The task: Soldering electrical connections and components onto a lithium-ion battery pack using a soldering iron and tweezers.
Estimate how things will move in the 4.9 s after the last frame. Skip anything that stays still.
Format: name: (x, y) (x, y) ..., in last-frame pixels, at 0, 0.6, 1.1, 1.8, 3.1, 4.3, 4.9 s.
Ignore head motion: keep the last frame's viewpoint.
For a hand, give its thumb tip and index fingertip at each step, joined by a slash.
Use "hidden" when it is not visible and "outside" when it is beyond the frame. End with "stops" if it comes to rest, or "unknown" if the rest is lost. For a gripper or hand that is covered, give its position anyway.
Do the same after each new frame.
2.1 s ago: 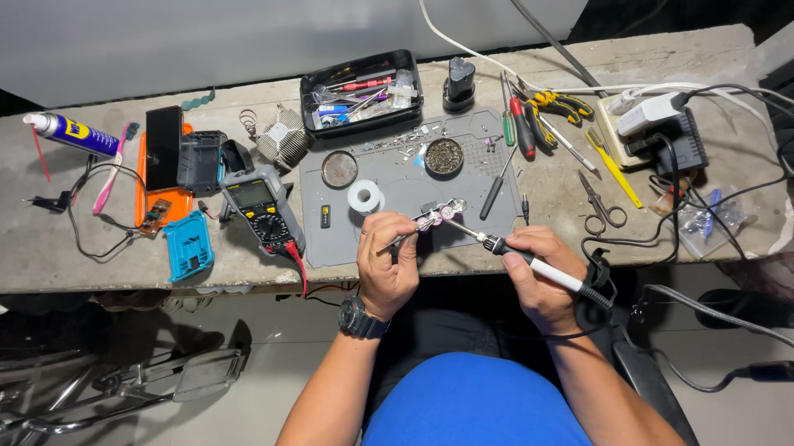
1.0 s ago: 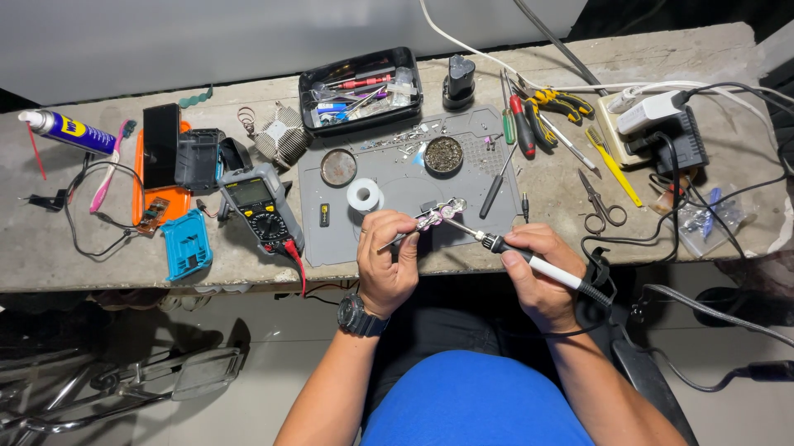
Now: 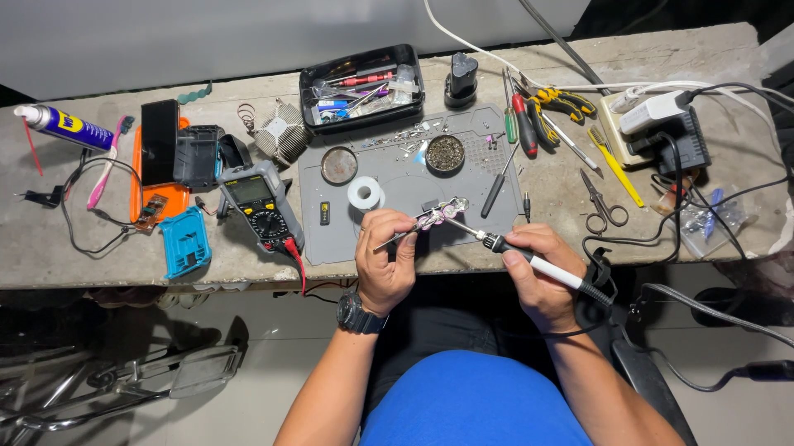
right hand: (506, 251)/(510, 241) (519, 242)/(519, 234) (510, 240)/(512, 235) (505, 241)/(509, 235) (498, 248)/(502, 242) (498, 251)/(504, 243) (510, 248)/(515, 241)

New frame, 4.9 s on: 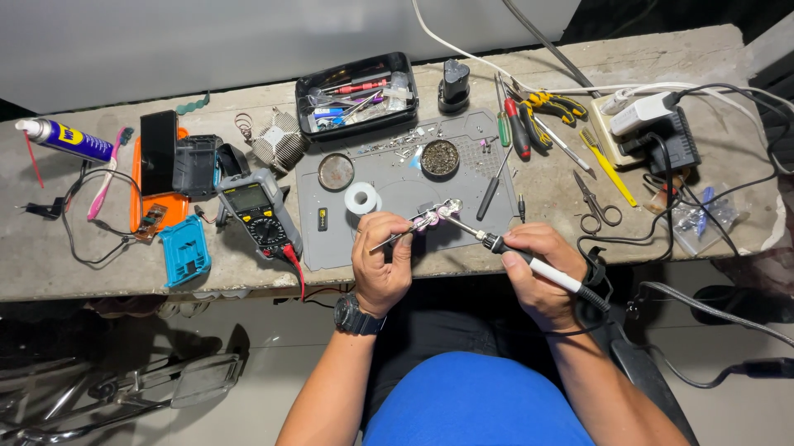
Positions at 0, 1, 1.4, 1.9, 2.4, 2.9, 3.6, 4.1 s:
soldering iron with white and black handle: (526, 260) (511, 237) (497, 223) (494, 215) (485, 204) stops
right hand: (504, 249)/(509, 242) (488, 234)/(489, 217) (474, 221)/(480, 206) (464, 221)/(475, 195) (462, 214)/(467, 186) stops

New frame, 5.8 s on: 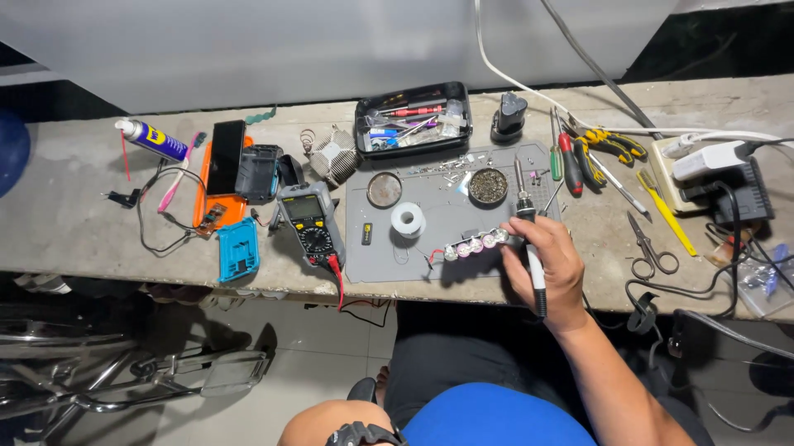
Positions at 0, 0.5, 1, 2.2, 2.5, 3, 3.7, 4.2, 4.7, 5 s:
right hand: (508, 246)/(515, 223) (508, 246)/(514, 224) (507, 245)/(514, 223) (490, 243)/(516, 208) (491, 245)/(519, 210) stops

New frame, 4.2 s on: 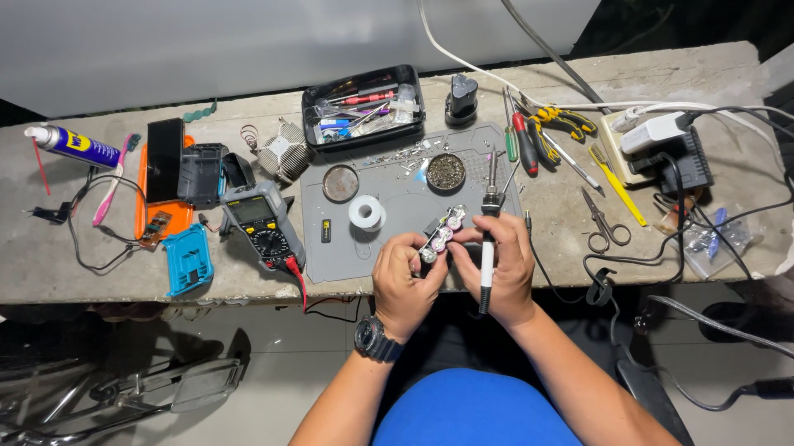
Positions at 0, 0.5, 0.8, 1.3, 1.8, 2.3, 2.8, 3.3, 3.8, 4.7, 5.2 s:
left hand: (440, 251)/(415, 274) (439, 250)/(413, 273) (438, 250)/(414, 271) (439, 249)/(414, 270) (421, 240)/(394, 249) (450, 236)/(416, 243) (448, 236)/(416, 244) (450, 237)/(421, 242) (456, 241)/(424, 246) (450, 235)/(425, 241) (450, 234)/(424, 239)

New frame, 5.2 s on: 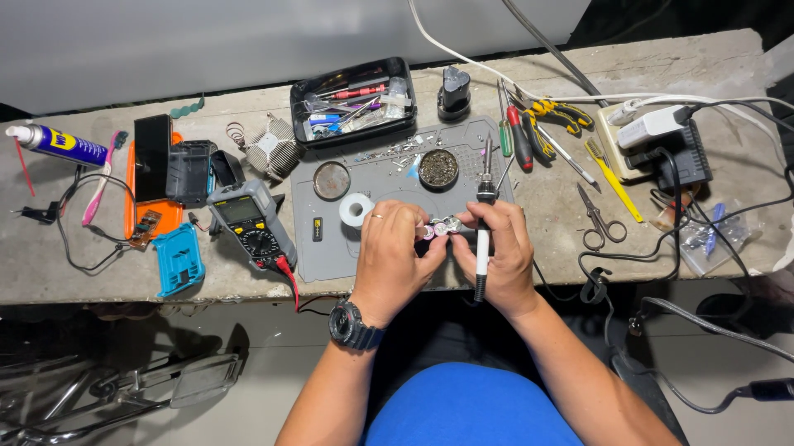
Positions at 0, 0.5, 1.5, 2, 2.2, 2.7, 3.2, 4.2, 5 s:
soldering iron with white and black handle: (484, 221) (486, 221) (485, 223) (486, 223) (485, 223) (485, 223) (484, 223) (478, 219) (540, 243)
left hand: (443, 235)/(416, 241) (443, 237)/(417, 243) (442, 238)/(416, 244) (442, 237)/(414, 245) (442, 238)/(417, 245) (442, 236)/(414, 245) (440, 236)/(416, 243) (431, 249)/(406, 252) (360, 218)/(380, 224)
right hand: (458, 232)/(472, 205) (457, 233)/(474, 204) (458, 233)/(473, 203) (458, 232)/(475, 202) (458, 233)/(473, 203) (459, 231)/(474, 202) (457, 232)/(473, 201) (455, 226)/(465, 200) (532, 249)/(523, 227)

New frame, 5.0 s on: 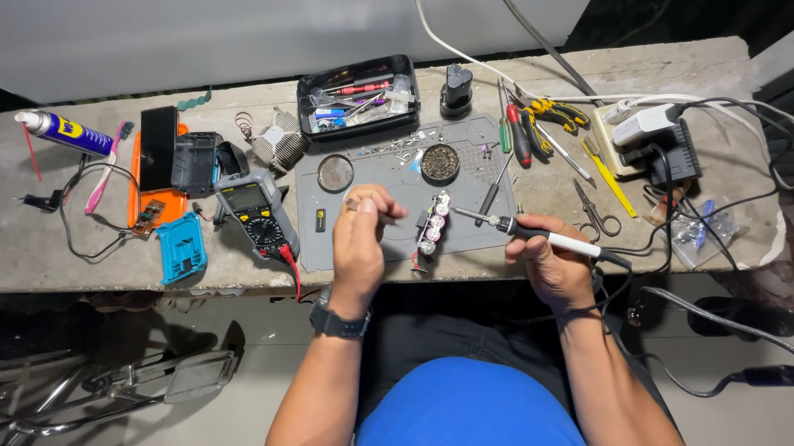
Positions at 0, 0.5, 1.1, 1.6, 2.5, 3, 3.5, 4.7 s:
metal tweezers: (362, 207) (378, 197) (397, 202) stops
left hand: (369, 203)/(388, 210) (376, 191)/(389, 182) (410, 204)/(402, 197) (416, 204)/(406, 196) stops
right hand: (532, 239)/(524, 219) (529, 228)/(527, 216) (524, 228)/(525, 217) (522, 229)/(523, 219) (513, 233)/(519, 222) (510, 237)/(518, 224) (514, 227)/(518, 212) (509, 236)/(517, 221)

